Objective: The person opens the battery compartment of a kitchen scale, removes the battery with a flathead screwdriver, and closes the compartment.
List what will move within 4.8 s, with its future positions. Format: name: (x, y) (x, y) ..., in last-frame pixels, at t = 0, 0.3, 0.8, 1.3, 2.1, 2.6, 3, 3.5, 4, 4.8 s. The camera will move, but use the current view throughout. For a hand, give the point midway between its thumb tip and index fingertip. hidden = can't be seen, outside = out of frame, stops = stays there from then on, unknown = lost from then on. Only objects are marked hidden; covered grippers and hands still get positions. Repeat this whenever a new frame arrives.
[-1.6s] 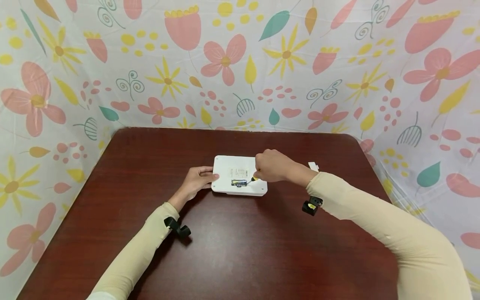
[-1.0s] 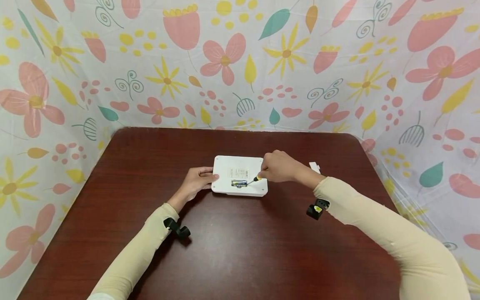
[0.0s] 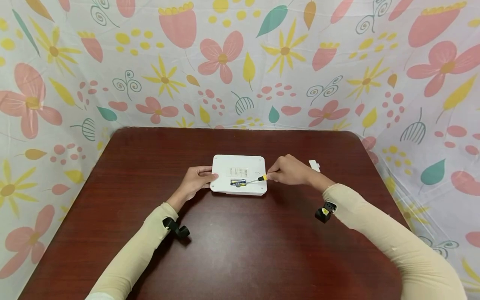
yellow-handled flathead screwdriver: (264, 178) (266, 179) (266, 179) (268, 177) (288, 160) (298, 161) (300, 165) (301, 170) (302, 170) (299, 168)
right hand: (274, 178) (276, 179) (276, 181) (279, 177) (299, 163) (308, 162) (310, 167) (311, 173) (311, 174) (304, 155)

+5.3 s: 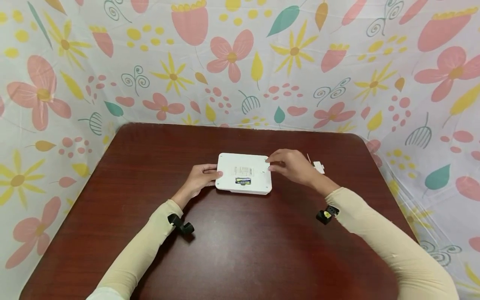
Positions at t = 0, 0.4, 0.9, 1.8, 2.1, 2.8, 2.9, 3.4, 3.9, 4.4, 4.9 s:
small blue and yellow battery: (243, 179) (243, 179) (243, 179) (242, 179) (242, 178) (242, 178) (242, 178) (245, 176) (270, 163) (289, 159) (291, 164)
right hand: (275, 166) (261, 177) (258, 177) (256, 177) (256, 177) (256, 179) (256, 179) (258, 176) (283, 163) (301, 160) (303, 165)

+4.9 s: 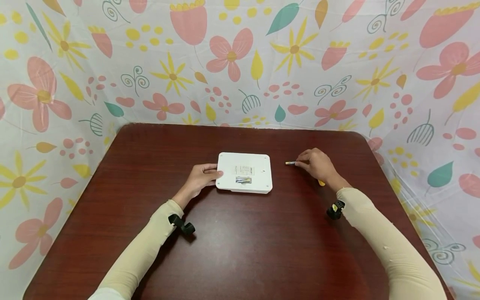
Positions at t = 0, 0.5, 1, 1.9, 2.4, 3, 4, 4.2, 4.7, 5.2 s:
small blue and yellow battery: (244, 182) (244, 182) (244, 182) (244, 182) (244, 182) (239, 181) (240, 180) (240, 179) (252, 168) (282, 161)
right hand: (304, 163) (304, 166) (306, 166) (264, 174) (251, 181) (249, 182) (251, 184) (251, 183) (261, 170) (290, 164)

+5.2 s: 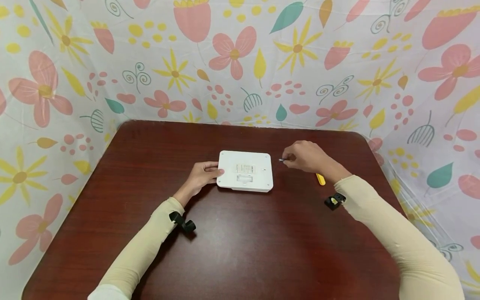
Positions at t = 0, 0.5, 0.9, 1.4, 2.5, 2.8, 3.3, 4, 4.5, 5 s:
small blue and yellow battery: (283, 160) (295, 166) (292, 170) stops
white battery compartment cover: (321, 166) (321, 166) (321, 166) (321, 166) (321, 166) (321, 166) (322, 165) (322, 165) (325, 164) (330, 160)
right hand: (292, 163) (303, 168) (301, 172) (302, 172) (331, 156) (341, 157) (333, 165) (334, 165) (337, 163) (343, 158)

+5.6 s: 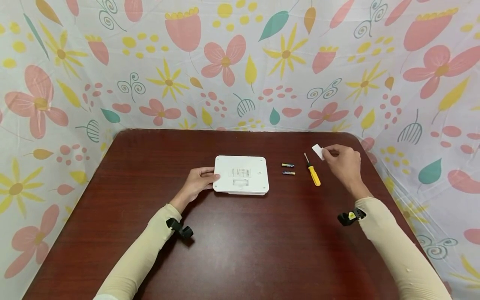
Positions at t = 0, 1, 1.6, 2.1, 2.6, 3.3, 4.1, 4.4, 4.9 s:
white battery compartment cover: (318, 151) (287, 151) (272, 155) (253, 169) (239, 182) stops
right hand: (331, 149) (299, 146) (282, 153) (263, 168) (250, 181) stops

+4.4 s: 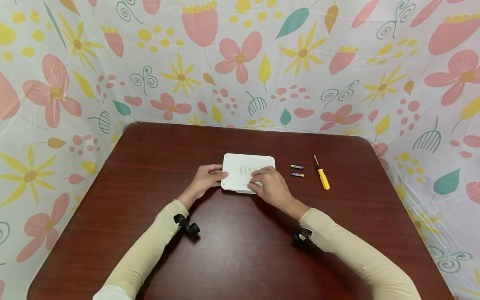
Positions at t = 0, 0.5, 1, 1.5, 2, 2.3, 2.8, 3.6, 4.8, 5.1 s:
white kitchen scale: (249, 173) (250, 174) (249, 173) (250, 174) (251, 174) (250, 174) (250, 174) (253, 166) stops
right hand: (256, 185) (258, 185) (265, 187) (283, 171) (280, 173) (280, 174) (279, 173) (284, 169) (289, 174) (292, 177)

